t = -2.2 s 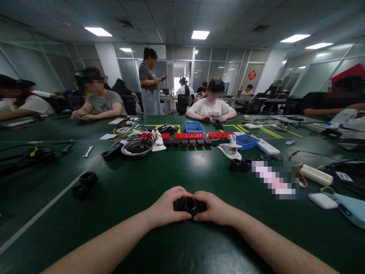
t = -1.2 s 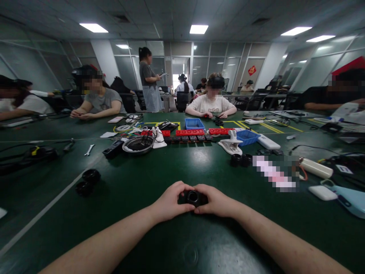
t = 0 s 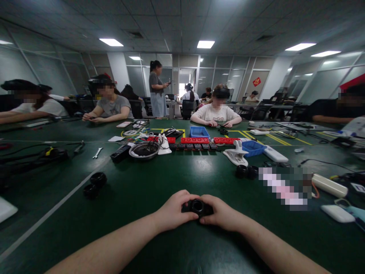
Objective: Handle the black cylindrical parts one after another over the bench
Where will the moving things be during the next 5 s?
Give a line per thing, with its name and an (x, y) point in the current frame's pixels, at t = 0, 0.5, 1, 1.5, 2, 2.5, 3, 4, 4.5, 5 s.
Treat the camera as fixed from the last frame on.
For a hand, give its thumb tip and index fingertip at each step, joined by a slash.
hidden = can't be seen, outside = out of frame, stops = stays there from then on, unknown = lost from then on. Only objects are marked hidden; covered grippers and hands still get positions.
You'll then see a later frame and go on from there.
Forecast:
left hand: (196, 218)/(202, 200) (198, 224)/(201, 205) (197, 217)/(195, 203) (197, 224)/(200, 207) (198, 217)/(196, 204) (197, 220)/(200, 204) (200, 222)/(198, 206) (198, 221)/(202, 205) (198, 219)/(196, 205) (196, 217)/(201, 199)
right hand: (201, 223)/(194, 207) (203, 229)/(201, 213) (195, 223)/(193, 202) (204, 230)/(200, 216) (195, 220)/(202, 209) (203, 225)/(198, 210) (199, 228)/(202, 210) (203, 226)/(200, 213) (195, 224)/(202, 210) (200, 228)/(196, 206)

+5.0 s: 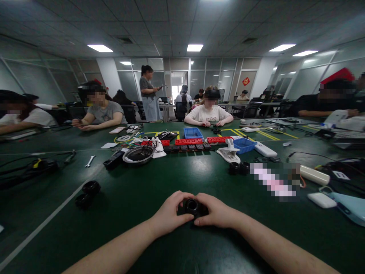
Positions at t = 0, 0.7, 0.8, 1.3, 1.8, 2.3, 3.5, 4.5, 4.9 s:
right hand: (196, 226)/(191, 206) (198, 222)/(194, 208) (197, 225)/(193, 208) (190, 221)/(190, 204) (198, 224)/(193, 211) (190, 215)/(194, 207) (190, 226)/(191, 205) (192, 228)/(191, 207) (198, 226)/(193, 211)

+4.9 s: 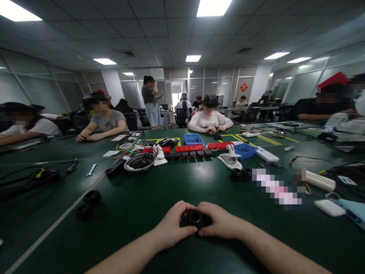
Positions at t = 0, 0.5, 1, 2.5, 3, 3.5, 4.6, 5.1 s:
left hand: (194, 230)/(197, 212) (198, 233)/(197, 215) (195, 227)/(195, 210) (196, 235)/(198, 216) (195, 234)/(199, 216) (198, 235)/(198, 218) (193, 232)/(197, 214) (199, 236)/(197, 217)

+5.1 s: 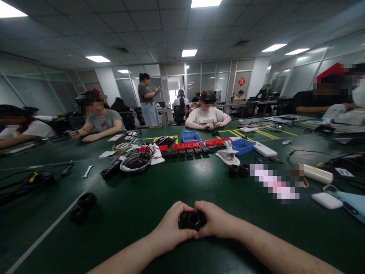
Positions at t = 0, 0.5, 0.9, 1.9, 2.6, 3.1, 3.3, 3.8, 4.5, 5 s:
black threaded cylindrical body: (193, 219) (193, 221) (194, 222) (191, 217) (193, 218) (192, 215) (192, 217) (190, 217) (189, 220) (224, 231)
black ring nut: (193, 220) (193, 222) (193, 222) (191, 218) (193, 219) (192, 216) (192, 217) (201, 198) (201, 201) (201, 201)
left hand: (195, 235)/(194, 216) (193, 235)/(195, 216) (195, 236)/(197, 210) (193, 228)/(191, 212) (194, 232)/(195, 213) (195, 227)/(191, 210) (192, 240)/(189, 206) (194, 229)/(188, 213) (193, 235)/(186, 221) (199, 257)/(197, 239)
right hand: (196, 239)/(196, 219) (197, 243)/(194, 223) (201, 241)/(189, 220) (190, 241)/(192, 215) (199, 238)/(195, 218) (191, 237)/(190, 209) (194, 232)/(190, 199) (198, 206)/(198, 192) (206, 222)/(205, 209) (226, 238)/(227, 228)

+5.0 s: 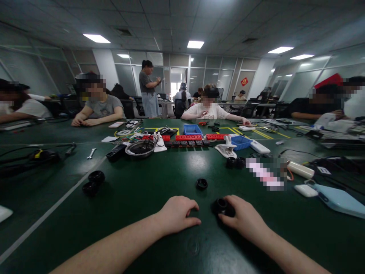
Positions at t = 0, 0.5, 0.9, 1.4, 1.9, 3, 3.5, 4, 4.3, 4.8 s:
black threaded cylindrical body: (221, 207) (241, 168) (237, 169) stops
black ring nut: (202, 184) (202, 184) (202, 184) (205, 190) (258, 163) hidden hidden hidden hidden hidden
black cylindrical part with ring nut: (97, 177) (97, 177) (97, 177) (97, 177) (97, 177) (97, 177) (97, 177) (106, 174) (160, 172) (187, 188)
left hand: (200, 224)/(198, 213) (197, 220)/(199, 212) (197, 218)/(199, 211) (196, 218)/(198, 211) (197, 216)/(199, 210) (191, 189)/(195, 192) (101, 167)/(87, 168) (110, 169)/(109, 167) (165, 176)/(164, 170) (189, 197)/(188, 173)
right hand: (222, 213)/(223, 206) (236, 174)/(241, 173) (238, 175)/(235, 176) (203, 195)/(204, 189) (252, 167)/(255, 159) (250, 160)/(240, 163) (226, 167)/(235, 151) (224, 169)/(228, 156) (215, 178)/(218, 186) (201, 179)/(198, 169)

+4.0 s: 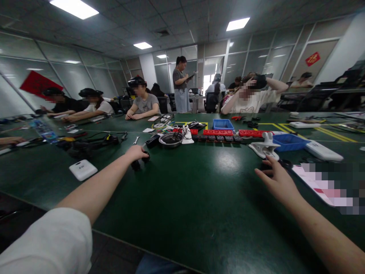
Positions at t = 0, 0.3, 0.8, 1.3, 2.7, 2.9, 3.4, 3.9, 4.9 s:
black cylindrical part with ring nut: (145, 156) (185, 161) (209, 179) (210, 178) (210, 179) (210, 178) (210, 178) (210, 180) (211, 181)
left hand: (148, 153)/(147, 151) (189, 165)/(190, 160) (211, 189)/(212, 166) (210, 187)/(215, 173) (209, 187)/(214, 175) (210, 187)/(213, 176) (210, 186)/(213, 175) (210, 189)/(213, 177) (210, 189)/(213, 178)
right hand: (255, 168)/(264, 155) (242, 176)/(245, 185) (225, 173)/(223, 164) (215, 192)/(207, 178) (213, 192)/(210, 184) (211, 192)/(213, 183) (210, 191)/(207, 179) (212, 194)/(212, 185) (213, 195)/(209, 184)

